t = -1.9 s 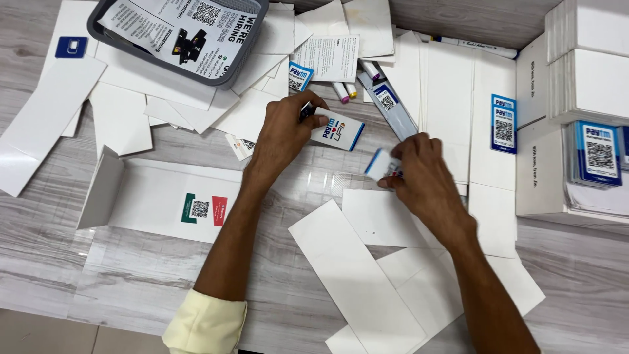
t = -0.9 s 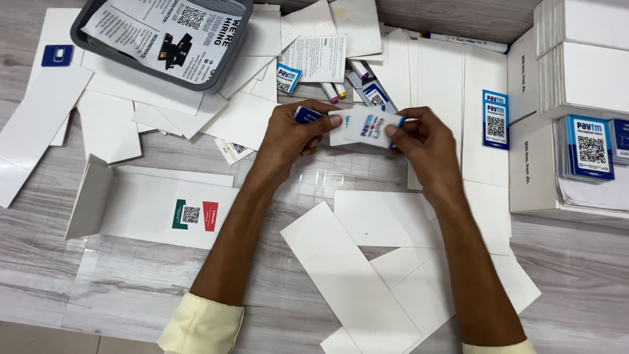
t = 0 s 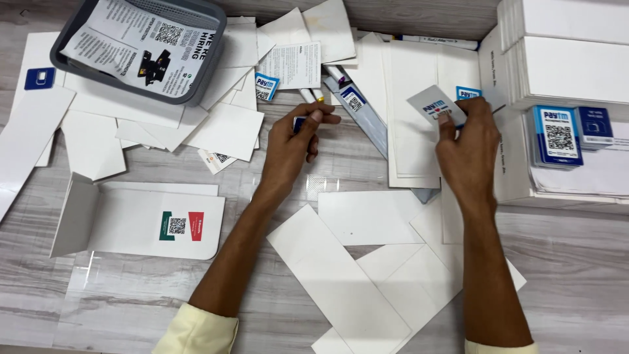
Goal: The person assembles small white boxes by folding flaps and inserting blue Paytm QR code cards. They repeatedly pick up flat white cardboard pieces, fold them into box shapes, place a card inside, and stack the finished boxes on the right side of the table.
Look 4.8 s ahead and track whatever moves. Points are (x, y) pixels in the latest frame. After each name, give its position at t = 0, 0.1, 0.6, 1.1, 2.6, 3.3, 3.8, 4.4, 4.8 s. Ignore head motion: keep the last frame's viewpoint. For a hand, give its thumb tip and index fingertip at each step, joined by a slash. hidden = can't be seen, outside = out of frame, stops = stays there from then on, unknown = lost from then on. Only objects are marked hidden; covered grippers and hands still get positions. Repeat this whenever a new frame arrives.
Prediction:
Paytm UPI card: (435, 107) (441, 118) (432, 132) (431, 148) hidden hidden hidden hidden hidden
blue Paytm QR cards: (469, 94) (469, 94) (475, 107) (451, 117) (429, 124) (418, 133) (453, 146) (578, 146) (567, 138)
small dark blue SIM pack: (300, 124) (315, 127) (376, 120) hidden (381, 113) (379, 125) (397, 122) (500, 136) hidden
left hand: (320, 113)/(333, 110) (335, 119)/(347, 118) (396, 117)/(402, 105) (413, 146)/(428, 113) (395, 112)/(406, 98) (391, 123)/(401, 103) (434, 122)/(429, 119) (555, 124)/(526, 112) (569, 140)/(527, 136)
right hand: (444, 121)/(457, 107) (452, 124)/(473, 105) (439, 137)/(461, 117) (443, 162)/(447, 138) (437, 146)/(441, 119) (430, 156)/(429, 120) (448, 157)/(472, 119) (558, 169)/(604, 146) (562, 178)/(604, 148)

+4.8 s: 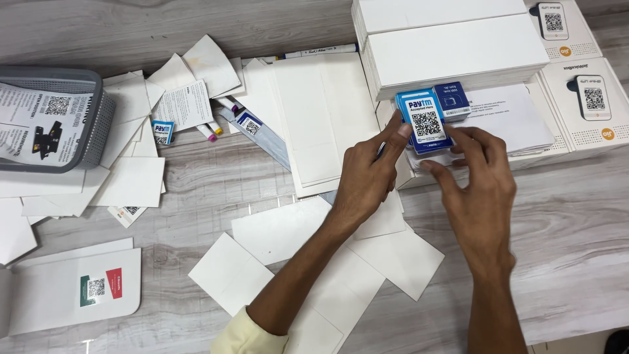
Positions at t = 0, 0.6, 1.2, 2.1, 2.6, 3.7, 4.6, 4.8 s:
small dark blue SIM pack: hidden hidden (394, 160) (451, 99) (452, 97) hidden hidden hidden
long white cardboard blanks: (131, 182) (131, 182) (131, 182) (131, 182) (131, 182) (136, 160) (158, 177) (180, 185)
left hand: (407, 127)/(398, 126) (405, 123)/(401, 119) (369, 119)/(409, 139) (432, 126)/(430, 106) (436, 124)/(433, 104) (169, 168)/(126, 155) (223, 185)/(209, 173) (109, 157)/(123, 155)
right hand: (424, 161)/(447, 126) (426, 141)/(433, 122) (390, 186)/(403, 154) (458, 119)/(469, 93) (456, 120)/(475, 86) (188, 181)/(188, 160) (195, 166)/(202, 157) (196, 179)/(201, 155)

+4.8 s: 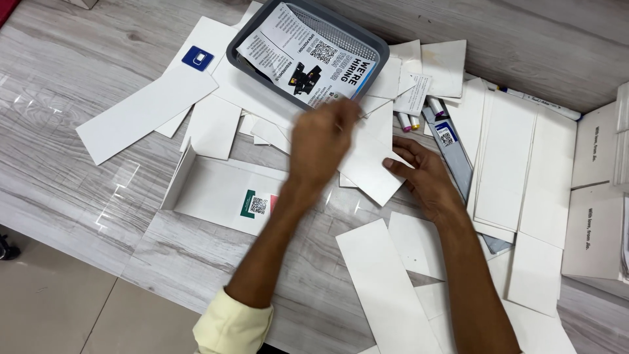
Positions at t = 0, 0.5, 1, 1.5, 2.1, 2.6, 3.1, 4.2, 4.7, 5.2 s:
grey basket with hiring flyer: (308, 57) (342, 81) (302, 53) (313, 54) (321, 56) stops
long white cardboard blanks: (369, 162) (388, 168) (504, 122) (487, 146) (382, 118) (318, 95) (322, 88) (386, 127) (391, 137) (393, 139)
loose white cardboard blanks: hidden hidden (384, 79) (384, 79) (389, 83) (392, 86) (397, 99) (529, 147) (511, 184) (473, 196)
left hand: (354, 111)/(360, 114) (343, 136)/(354, 121) (311, 96)/(319, 81) (333, 108)/(352, 88) (393, 115)/(399, 97) (324, 101)/(332, 93) (330, 94)/(342, 87) (387, 128)/(387, 117) (388, 137)/(388, 128) (391, 140)/(396, 138)
right hand: (385, 165)/(390, 143) (401, 160)/(404, 137) (550, 171)/(564, 139) (512, 189)/(520, 166) (430, 174)/(417, 166) (386, 117)/(375, 120) (386, 126)/(383, 131) (559, 162)/(597, 140) (529, 205)/(581, 168) (508, 213)/(537, 185)

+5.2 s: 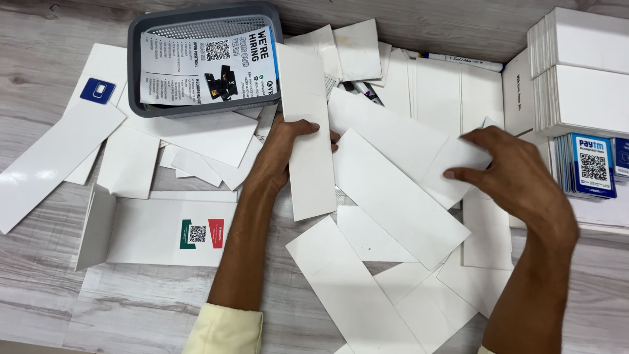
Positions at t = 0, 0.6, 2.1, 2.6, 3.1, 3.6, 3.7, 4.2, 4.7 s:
long white cardboard blanks: (307, 132) (307, 133) (388, 118) (390, 142) (391, 148) (394, 146) (394, 145) (405, 154) (555, 145)
loose white cardboard blanks: (408, 167) (395, 189) hidden hidden hidden hidden hidden hidden hidden
left hand: (314, 129)/(323, 124) (312, 128)/(319, 118) (337, 131)/(315, 77) (325, 144)/(320, 116) (320, 143)/(337, 108) (324, 147)/(347, 123) (323, 149)/(343, 123) (317, 150)/(336, 124) (442, 144)/(445, 95)
right hand: (445, 175)/(468, 139) (386, 200)/(409, 158) (452, 148)/(456, 126) (460, 154)/(466, 116) (455, 158)/(443, 132) (455, 162)/(445, 137) (459, 161)/(446, 138) (467, 169)/(468, 130) outside

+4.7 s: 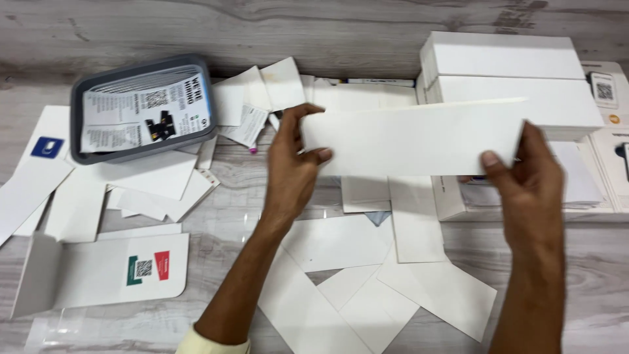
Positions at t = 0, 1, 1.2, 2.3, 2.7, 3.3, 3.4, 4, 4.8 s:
long white cardboard blanks: (413, 139) (492, 59) (492, 57) (496, 55) stops
bundle of white cardboard blanks: (365, 187) (365, 187) (365, 187) (365, 187) (365, 187) (360, 144) (358, 146) (355, 144) (321, 141)
left hand: (330, 151)/(322, 112) (433, 74)/(426, 45) (431, 75)/(426, 52) (447, 61)/(419, 52) (417, 123)/(376, 77) (332, 170)/(334, 156) (329, 167)/(333, 155) (357, 162)/(354, 170) (321, 177)/(315, 167)
right hand: (485, 154)/(498, 120) (552, 85)/(572, 62) (553, 78)/(571, 55) (603, 50)/(579, 71) (561, 91)/(576, 61) (344, 190)/(370, 151) (345, 192)/(371, 151) (358, 192)/(371, 158) (348, 177)/(352, 165)

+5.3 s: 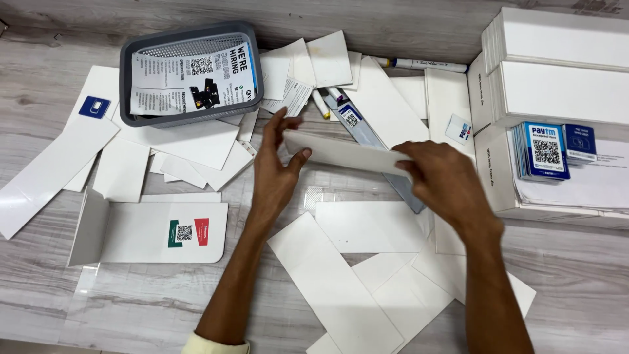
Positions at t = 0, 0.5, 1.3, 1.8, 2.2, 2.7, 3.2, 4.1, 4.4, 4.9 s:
bundle of white cardboard blanks: (349, 155) (352, 160) (358, 153) (399, 138) (564, 114) (583, 94) (576, 91) stops
left hand: (310, 154)/(288, 110) (311, 160)/(295, 116) (293, 156)/(291, 123) (329, 151)/(309, 116) (489, 135)/(462, 85) (508, 113)/(506, 74) (512, 115)/(505, 75) (356, 129)/(350, 94) (352, 137)/(348, 108) (356, 118)/(357, 109)
right hand: (401, 167)/(396, 151) (406, 173)/(390, 142) (411, 164)/(422, 124) (477, 156)/(489, 124) outside outside outside (403, 144)/(417, 116) (381, 150)/(413, 115) (382, 138)/(417, 119)

